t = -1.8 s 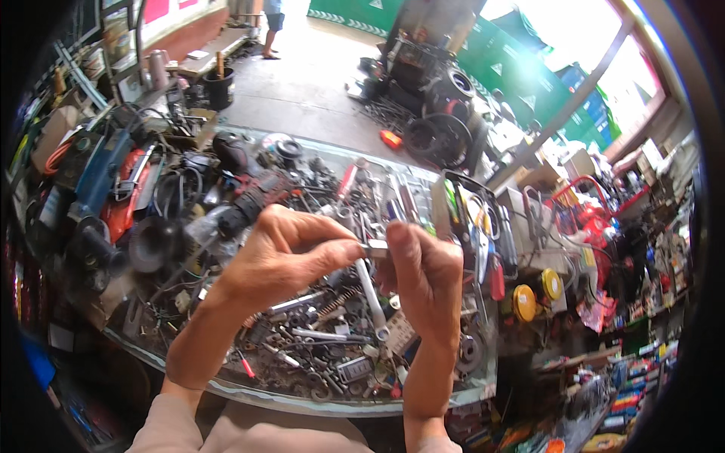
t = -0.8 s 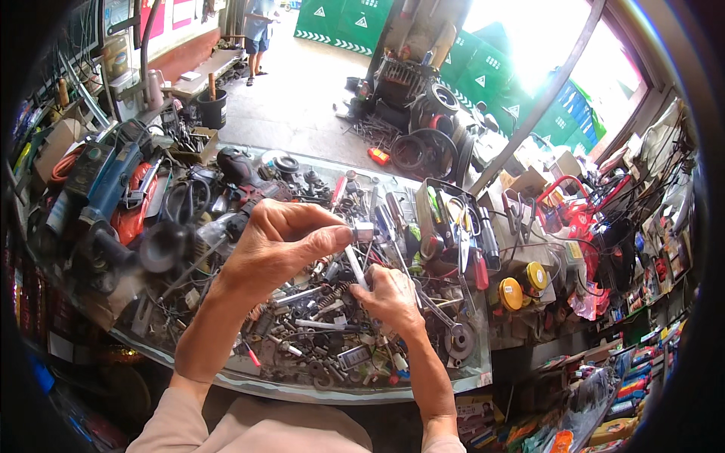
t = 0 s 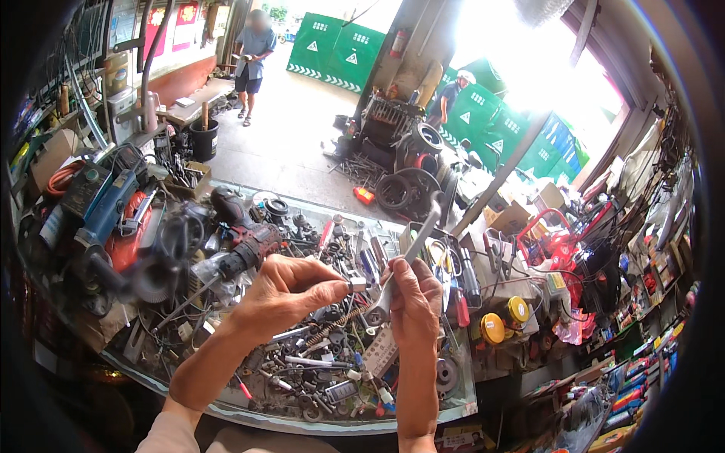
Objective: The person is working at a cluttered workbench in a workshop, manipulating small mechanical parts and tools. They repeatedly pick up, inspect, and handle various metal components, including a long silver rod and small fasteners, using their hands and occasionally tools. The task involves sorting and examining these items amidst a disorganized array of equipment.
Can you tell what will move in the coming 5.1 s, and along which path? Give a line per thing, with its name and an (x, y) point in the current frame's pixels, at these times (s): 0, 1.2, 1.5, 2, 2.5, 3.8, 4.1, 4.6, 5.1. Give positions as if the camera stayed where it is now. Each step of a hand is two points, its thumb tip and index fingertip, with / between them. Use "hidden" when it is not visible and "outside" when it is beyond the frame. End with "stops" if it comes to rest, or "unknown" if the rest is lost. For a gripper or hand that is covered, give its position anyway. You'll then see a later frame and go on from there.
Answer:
small silver hex fitting: (357, 284) (332, 246) (337, 250) (347, 258) (343, 272) (336, 262) (339, 262) (323, 249) (327, 246)
long silver offset ring wrench: (410, 256) (430, 285) (426, 291) (440, 311) (428, 316) (443, 268) (513, 303) (402, 266) (368, 271)
left hand: (343, 291)/(346, 288) (320, 252)/(328, 253) (327, 253)/(333, 252) (336, 265)/(341, 267) (337, 273)/(340, 274) (319, 264)/(322, 268) (327, 263)/(330, 266) (307, 256)/(320, 247) (311, 253)/(322, 242)
right hand: (404, 263)/(394, 266) (454, 292)/(416, 271) (411, 283)/(417, 283) (484, 320)/(475, 308) (442, 327)/(442, 315) (412, 281)/(405, 291) (523, 297)/(501, 295) (392, 276)/(392, 274) (361, 288)/(349, 304)

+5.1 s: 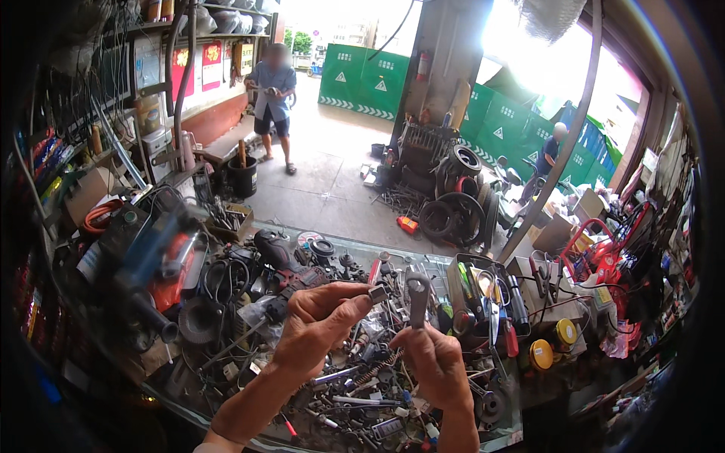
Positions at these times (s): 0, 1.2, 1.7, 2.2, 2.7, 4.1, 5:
small silver hex fitting: (377, 294) (376, 374) (364, 375) (371, 328) (347, 427) hidden (371, 410)
long silver offset ring wrench: (418, 317) (403, 377) (438, 359) (398, 341) (388, 425) (439, 353) (422, 357)
left hand: (361, 302)/(372, 290) (361, 371)/(372, 364) (364, 382)/(354, 378) (358, 338)/(356, 333) (326, 436)/(342, 417) (365, 383)/(343, 378) (361, 412)/(364, 402)
right hand: (411, 332)/(399, 347) (412, 376)/(406, 379) (407, 379)/(421, 364) (404, 351)/(415, 324) (405, 435)/(398, 426) (440, 329)/(456, 328) (416, 349)/(411, 336)

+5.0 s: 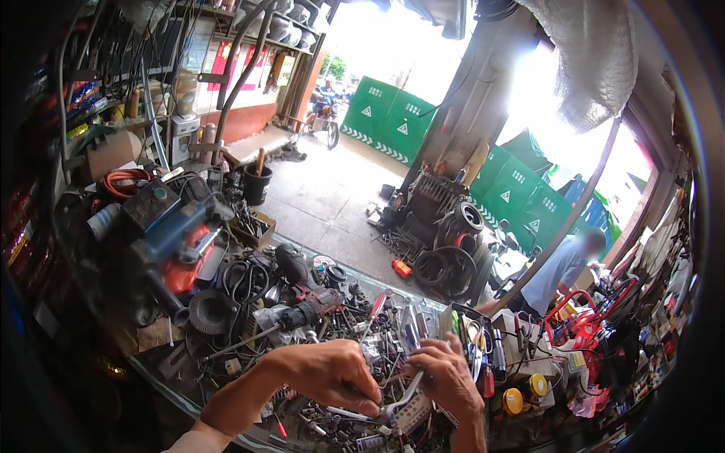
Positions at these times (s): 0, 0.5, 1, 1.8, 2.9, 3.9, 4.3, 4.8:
small silver hex fitting: (382, 412) (377, 314) (384, 394) (402, 342) (403, 337) (402, 335) (382, 415) (383, 409)
long silver offset ring wrench: (417, 381) (423, 354) (403, 385) (406, 377) (413, 384) (407, 391) (415, 408) (432, 379)
left hand: (376, 412)/(374, 406) (373, 315)/(369, 309) (373, 397)/(383, 388) (392, 344)/(393, 338) (389, 338)/(394, 333) (391, 336)/(389, 333) (372, 409)/(382, 403) (378, 350)/(369, 348)
right hand: (412, 373)/(411, 362) (427, 365)/(440, 375) (402, 386)/(398, 373) (388, 384)/(397, 389) (396, 397)/(396, 395) (385, 409)/(385, 407) (401, 408)/(408, 390) (449, 381)/(460, 378)

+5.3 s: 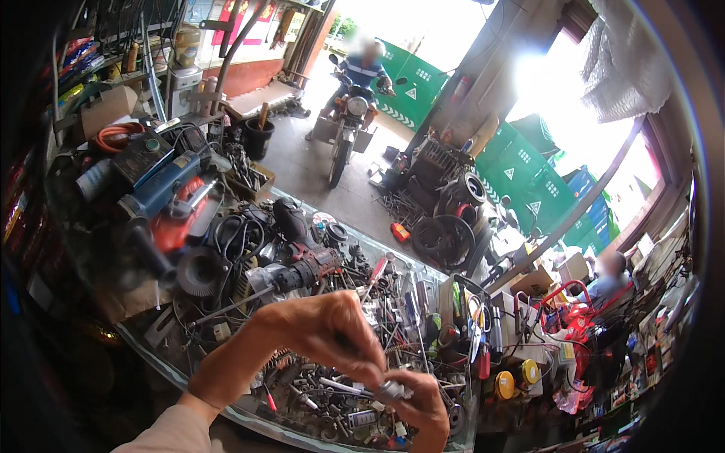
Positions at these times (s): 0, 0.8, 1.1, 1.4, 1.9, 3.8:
small silver hex fitting: (384, 387) (392, 279) (393, 279) (389, 273) (389, 287) (425, 320)
long silver offset ring wrench: (400, 392) (411, 341) (414, 340) (431, 336) (400, 339) (423, 367)
left hand: (369, 384)/(379, 377) (386, 279)/(384, 276) (383, 278)/(385, 277) (380, 272)/(380, 269) (382, 290)/(381, 284) (403, 317)/(406, 325)
right hand: (378, 396)/(380, 386) (401, 351)/(410, 358) (411, 350)/(416, 350) (428, 349)/(435, 346) (400, 351)/(406, 357) (409, 333)/(413, 309)

